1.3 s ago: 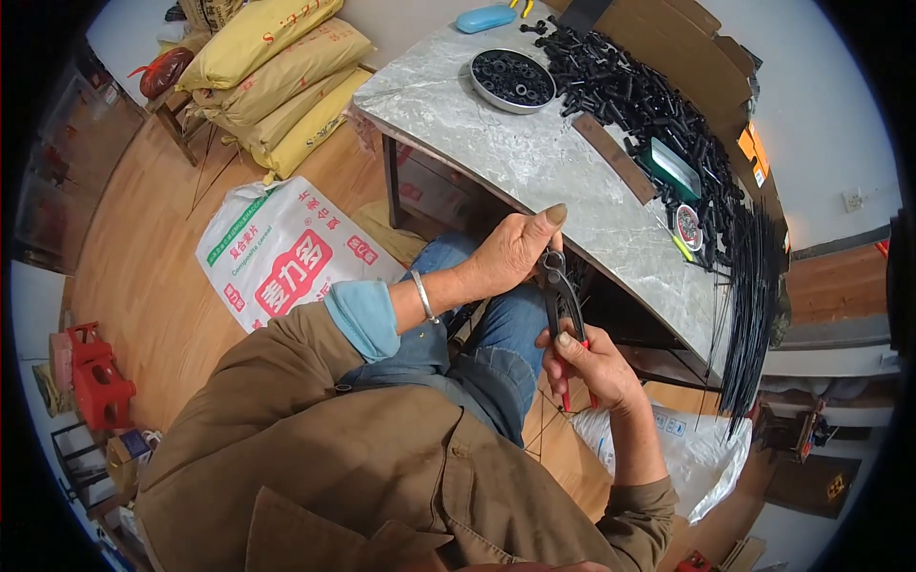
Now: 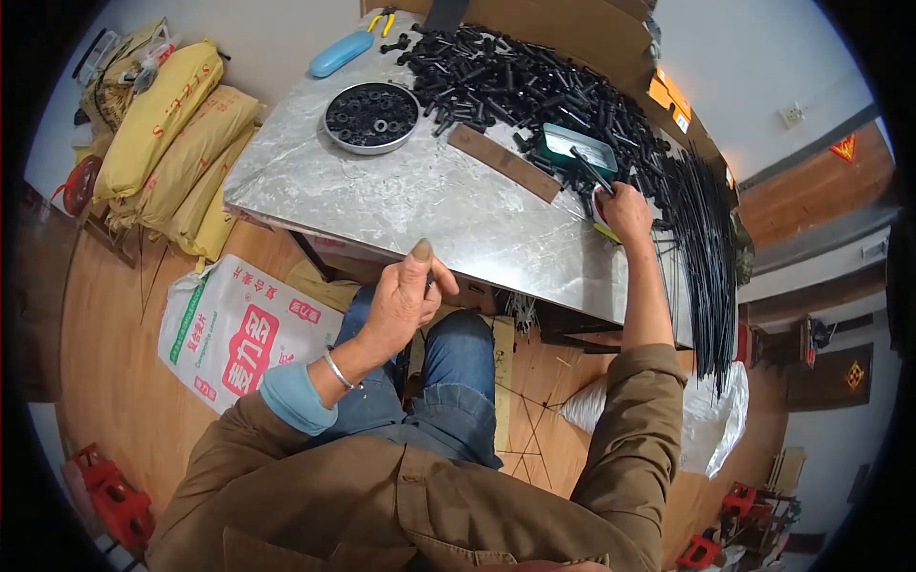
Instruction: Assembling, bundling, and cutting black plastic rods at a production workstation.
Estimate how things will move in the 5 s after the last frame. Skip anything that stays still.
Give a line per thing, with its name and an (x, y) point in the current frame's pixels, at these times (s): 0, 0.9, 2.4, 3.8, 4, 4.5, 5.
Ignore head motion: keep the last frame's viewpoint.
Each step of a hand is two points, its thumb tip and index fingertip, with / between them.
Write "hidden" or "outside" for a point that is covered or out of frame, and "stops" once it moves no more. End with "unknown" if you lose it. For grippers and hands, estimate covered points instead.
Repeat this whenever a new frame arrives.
black end-cutting pliers with red handles: (597, 176) (610, 181) (476, 283) (472, 302) (471, 299) (442, 373) (467, 375)
bundle of thin black rods: (422, 307) (414, 336) (419, 349) (387, 380) (385, 379) (367, 363) (392, 374)
left hand: (417, 243)/(448, 293) (429, 250)/(457, 302) (431, 330)/(449, 294) (410, 305)/(444, 289) (407, 302)/(445, 294) (365, 256)/(422, 306) (402, 283)/(432, 330)
right hand: (602, 193)/(611, 197) (612, 200)/(622, 200) (456, 283)/(461, 289) (439, 305)/(428, 309) (434, 302)/(427, 304) (432, 398)/(420, 363) (449, 394)/(451, 384)

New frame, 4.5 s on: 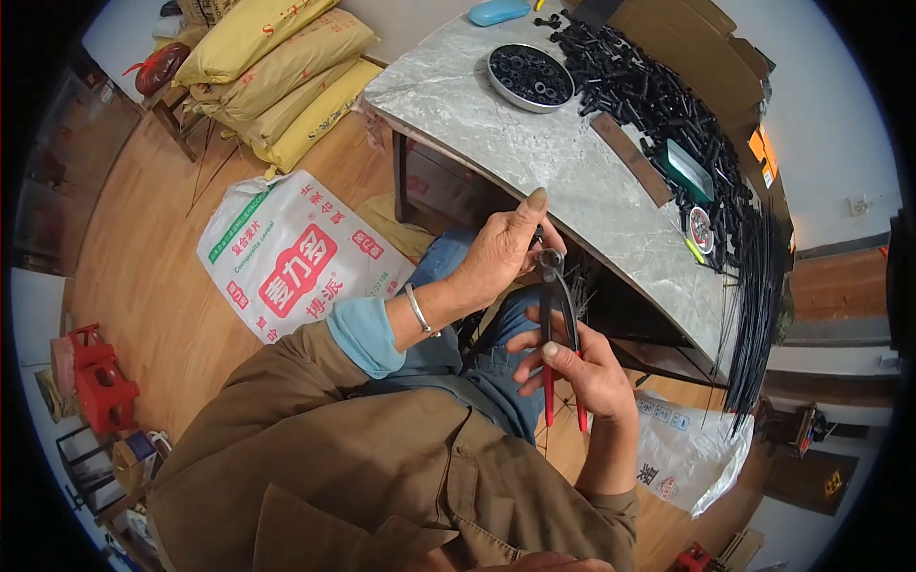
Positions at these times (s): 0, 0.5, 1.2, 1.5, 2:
black end-cutting pliers with red handles: (558, 322) (578, 330) (605, 339) (596, 336) (633, 236)
bundle of thin black rods: (494, 293) (514, 310) (520, 312) (524, 318) (331, 158)
left hand: (536, 190)/(557, 255) (562, 225)/(555, 281) (585, 224)/(568, 283) (587, 235)/(571, 287) (276, 29)/(297, 34)
right hand: (550, 342)/(533, 310) (560, 343)/(557, 336) (590, 354)/(578, 352) (580, 350)/(578, 342) (613, 236)/(637, 231)

